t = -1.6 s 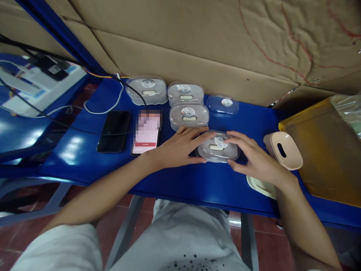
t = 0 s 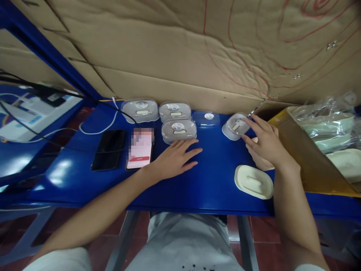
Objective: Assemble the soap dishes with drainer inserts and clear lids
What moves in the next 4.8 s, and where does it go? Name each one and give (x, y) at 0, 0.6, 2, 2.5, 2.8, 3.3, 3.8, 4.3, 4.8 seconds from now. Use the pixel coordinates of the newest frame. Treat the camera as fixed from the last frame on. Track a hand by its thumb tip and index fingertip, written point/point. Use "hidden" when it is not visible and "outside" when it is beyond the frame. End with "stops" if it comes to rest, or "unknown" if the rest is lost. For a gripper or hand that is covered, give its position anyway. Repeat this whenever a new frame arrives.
cream soap dish base: (254, 181) (254, 181) (211, 159) (208, 162) (207, 162) (209, 159) hidden hidden hidden
peach slotted drainer insert: (260, 154) hidden (244, 146) (234, 143) (233, 143) (209, 154) (205, 154) stops
clear lid with round sticker: (206, 119) (206, 119) (206, 119) (206, 119) (206, 119) (206, 119) (206, 119) (210, 124) (226, 135)
left hand: (195, 160)/(201, 150) (196, 163)/(201, 155) (198, 169)/(201, 157) (197, 170)/(204, 152) (195, 172)/(205, 152) (197, 168)/(203, 141) (198, 169)/(202, 147) (195, 165)/(201, 149) (196, 166)/(201, 144)
right hand: (243, 136)/(241, 121) (239, 137)/(240, 121) (239, 161)/(237, 139) (239, 154)/(241, 132) (235, 156)/(235, 133) (214, 168)/(212, 144) (209, 170)/(203, 149) (213, 138)/(211, 125) (228, 146)/(228, 134)

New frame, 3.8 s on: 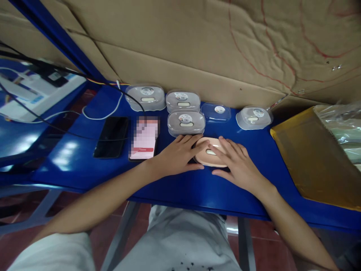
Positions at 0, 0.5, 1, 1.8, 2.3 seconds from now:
clear lid with round sticker: (216, 113) (221, 119) (238, 133) (214, 150) (214, 151)
right hand: (216, 169)/(211, 146) (223, 135)/(221, 120) (239, 146)/(240, 132) (219, 168)/(214, 148) (218, 168)/(213, 149)

